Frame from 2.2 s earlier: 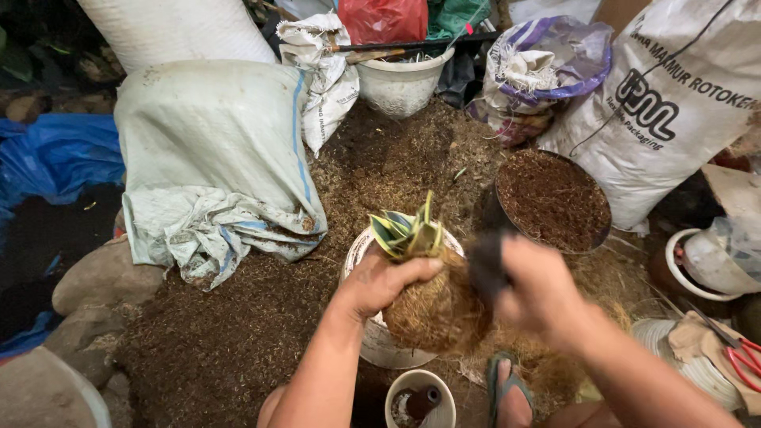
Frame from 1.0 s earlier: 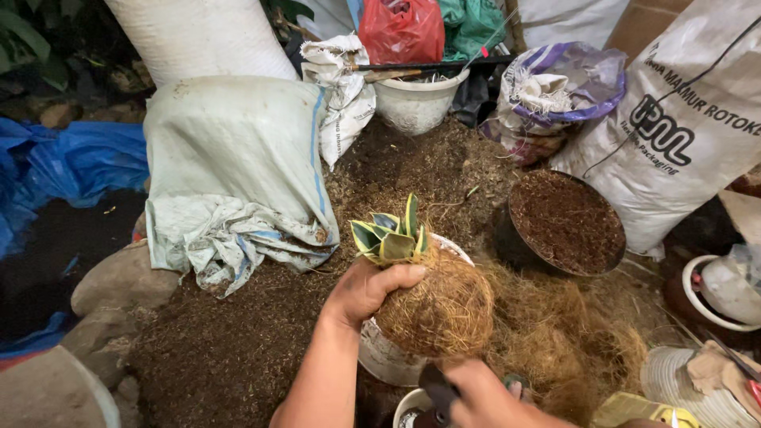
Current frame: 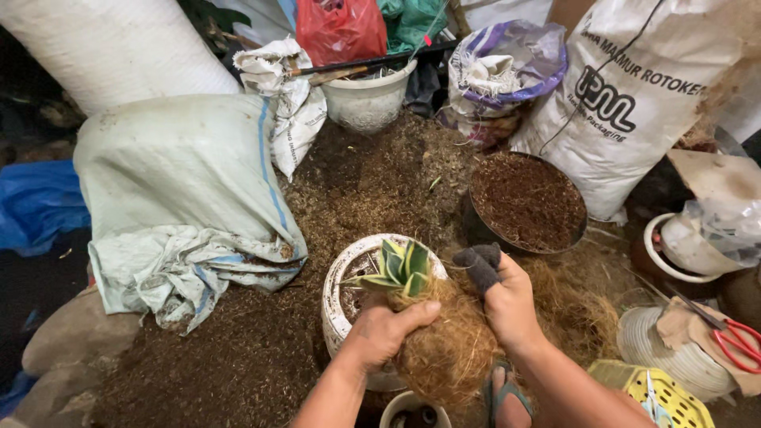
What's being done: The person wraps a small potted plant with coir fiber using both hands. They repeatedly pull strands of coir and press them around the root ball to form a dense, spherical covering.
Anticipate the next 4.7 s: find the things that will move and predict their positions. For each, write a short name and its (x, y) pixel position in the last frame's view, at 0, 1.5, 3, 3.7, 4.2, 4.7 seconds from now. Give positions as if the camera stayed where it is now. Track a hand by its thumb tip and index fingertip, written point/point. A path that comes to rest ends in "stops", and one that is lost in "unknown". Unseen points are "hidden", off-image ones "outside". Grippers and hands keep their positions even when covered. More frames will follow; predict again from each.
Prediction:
snake plant with coir-wrapped root ball: (440, 333) (404, 295) (398, 300) (408, 316) (389, 300) (413, 332)
left hand: (434, 308)/(430, 300) (387, 283)/(394, 256) (384, 286)/(389, 253) (392, 305)/(399, 256) (368, 284)/(385, 254) (389, 312)/(401, 259)
right hand: (471, 261)/(462, 258) (428, 374)/(409, 357) (423, 412)/(420, 403) (412, 314)/(404, 300) (452, 417)/(432, 390) (429, 253)/(422, 248)

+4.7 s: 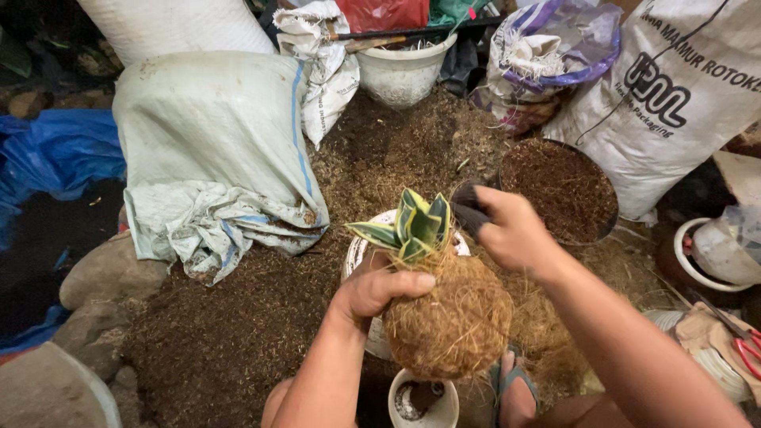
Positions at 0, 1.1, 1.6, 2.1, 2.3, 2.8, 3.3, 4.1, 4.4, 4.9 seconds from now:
snake plant with coir-wrapped root ball: (445, 303) (474, 329) (483, 325) (449, 283) (430, 268) (464, 312) (445, 296) (450, 298) (458, 307) (438, 288)
left hand: (423, 281)/(436, 229) (461, 293)/(450, 279) (478, 311)/(477, 280) (437, 272)/(440, 242) (425, 253)/(420, 235) (454, 292)/(451, 259) (444, 273)/(438, 264) (461, 280)/(449, 270) (457, 285)/(452, 267) (446, 261)/(433, 253)
right hand: (462, 228)/(454, 222) (512, 280)/(495, 272) (522, 263)/(512, 258) (452, 321)/(442, 301) (456, 368)/(450, 358) (465, 255)/(456, 251) (502, 321)/(496, 306) (494, 297)/(485, 289) (465, 283)/(456, 269) (479, 335)/(468, 324)

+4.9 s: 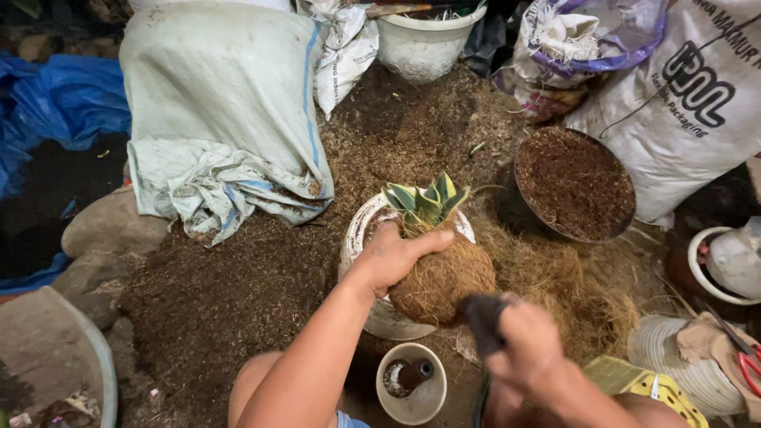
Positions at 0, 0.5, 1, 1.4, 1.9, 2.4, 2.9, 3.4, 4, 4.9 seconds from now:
snake plant with coir-wrapped root ball: (438, 267) (457, 278) (436, 257) (472, 282) (442, 254) (452, 273) (468, 304) (468, 299) (460, 274) (448, 279)
left hand: (449, 239)/(436, 231) (451, 241)/(457, 240) (430, 219)/(432, 224) (441, 239)/(464, 237) (414, 211)/(442, 214) (415, 236)/(450, 230) (450, 259)/(454, 268) (464, 256)/(472, 266) (433, 239)/(452, 225) (438, 234)/(451, 237)
right hand: (476, 319)/(465, 306) (454, 278)/(446, 265) (460, 332)/(454, 316) (493, 231)/(482, 226) (514, 323)/(509, 316) (446, 312)/(437, 289) (528, 253)/(518, 246) (518, 242)/(509, 241) (474, 269)/(465, 258) (456, 282)/(448, 257)

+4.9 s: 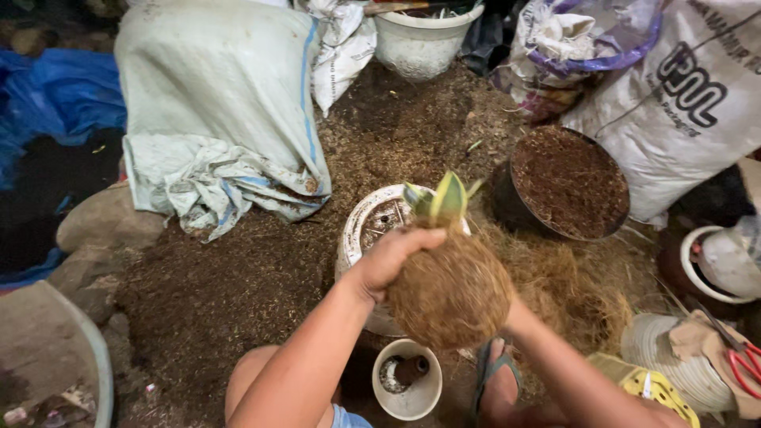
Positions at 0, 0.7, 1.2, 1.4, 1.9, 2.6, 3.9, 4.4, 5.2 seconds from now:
snake plant with coir-wrapped root ball: (449, 282) (449, 301) (445, 269) (461, 298) (433, 260) (427, 246) (475, 265) (481, 294) (482, 267)
left hand: (440, 238)/(453, 240) (448, 254)/(458, 257) (444, 233)/(437, 235) (463, 258)/(462, 259) (436, 227)/(432, 224) (408, 220)/(416, 199) (421, 228)/(447, 225) (440, 244)/(454, 237) (428, 240)/(438, 231)
right hand: (456, 286)/(449, 260) (478, 237)/(468, 226) (484, 319)/(477, 304) (495, 247)/(490, 238) (461, 340)/(455, 326) (462, 309)/(449, 294) (546, 249)/(511, 238) (528, 251)/(493, 254) (480, 287)/(505, 237)

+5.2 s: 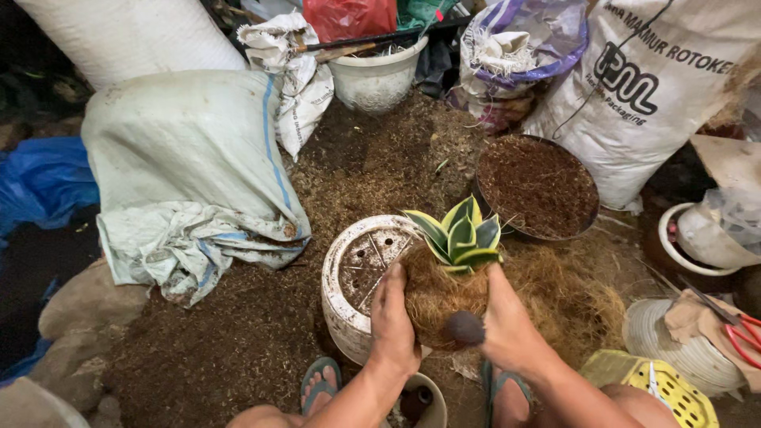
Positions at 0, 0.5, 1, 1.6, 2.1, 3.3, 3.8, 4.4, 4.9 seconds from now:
snake plant with coir-wrapped root ball: (449, 288) (441, 276) (449, 297) (459, 294) (453, 290) (430, 270) (430, 274) (460, 274) (419, 267)
left hand: (393, 271)/(404, 258) (409, 283)/(386, 266) (394, 265)/(402, 261) (408, 279)/(409, 255) (398, 268)/(433, 265) (391, 272)/(402, 254) (378, 263)/(412, 250) (406, 271)/(395, 247) (354, 254)/(405, 240)
right hand: (449, 309)/(466, 255) (436, 309)/(460, 256) (455, 308)/(461, 258) (472, 288)/(475, 289) (473, 293)/(469, 270) (413, 312)/(458, 234) (469, 314)/(488, 238) (503, 258)/(461, 252) (514, 276)/(480, 239)

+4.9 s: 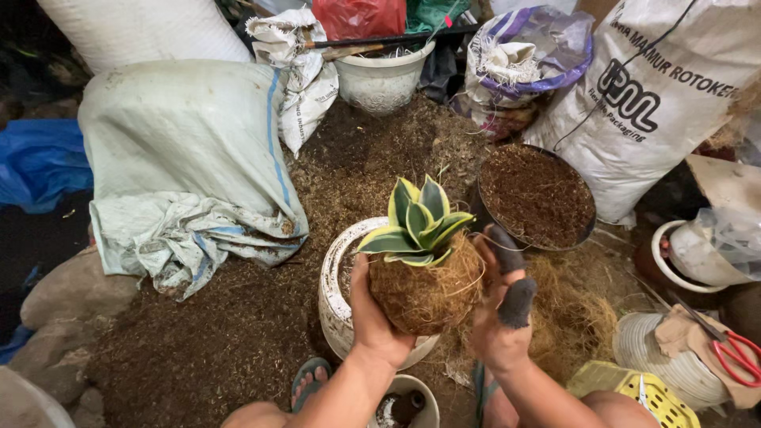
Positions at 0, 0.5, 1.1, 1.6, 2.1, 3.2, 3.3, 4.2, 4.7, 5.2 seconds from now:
snake plant with coir-wrapped root ball: (424, 273) (442, 291) (431, 282) (442, 293) (455, 286) (449, 285) (457, 273) (440, 268) (437, 289) (485, 255)
left hand: (360, 257)/(410, 246) (376, 263)/(431, 258) (367, 251)/(414, 246) (358, 252)/(397, 255) (402, 265)/(406, 243) (376, 261)/(401, 241) (403, 281)/(401, 239) (374, 285)/(393, 246) (349, 266)/(418, 258) (374, 262)/(398, 245)
right hand: (520, 287)/(486, 248) (512, 270)/(473, 255) (494, 269)/(450, 254) (491, 265)/(444, 261) (513, 267)/(466, 261) (510, 248)/(459, 246) (505, 255)/(459, 250) (498, 272)/(456, 261) (497, 279)/(449, 267) (537, 256)/(490, 242)

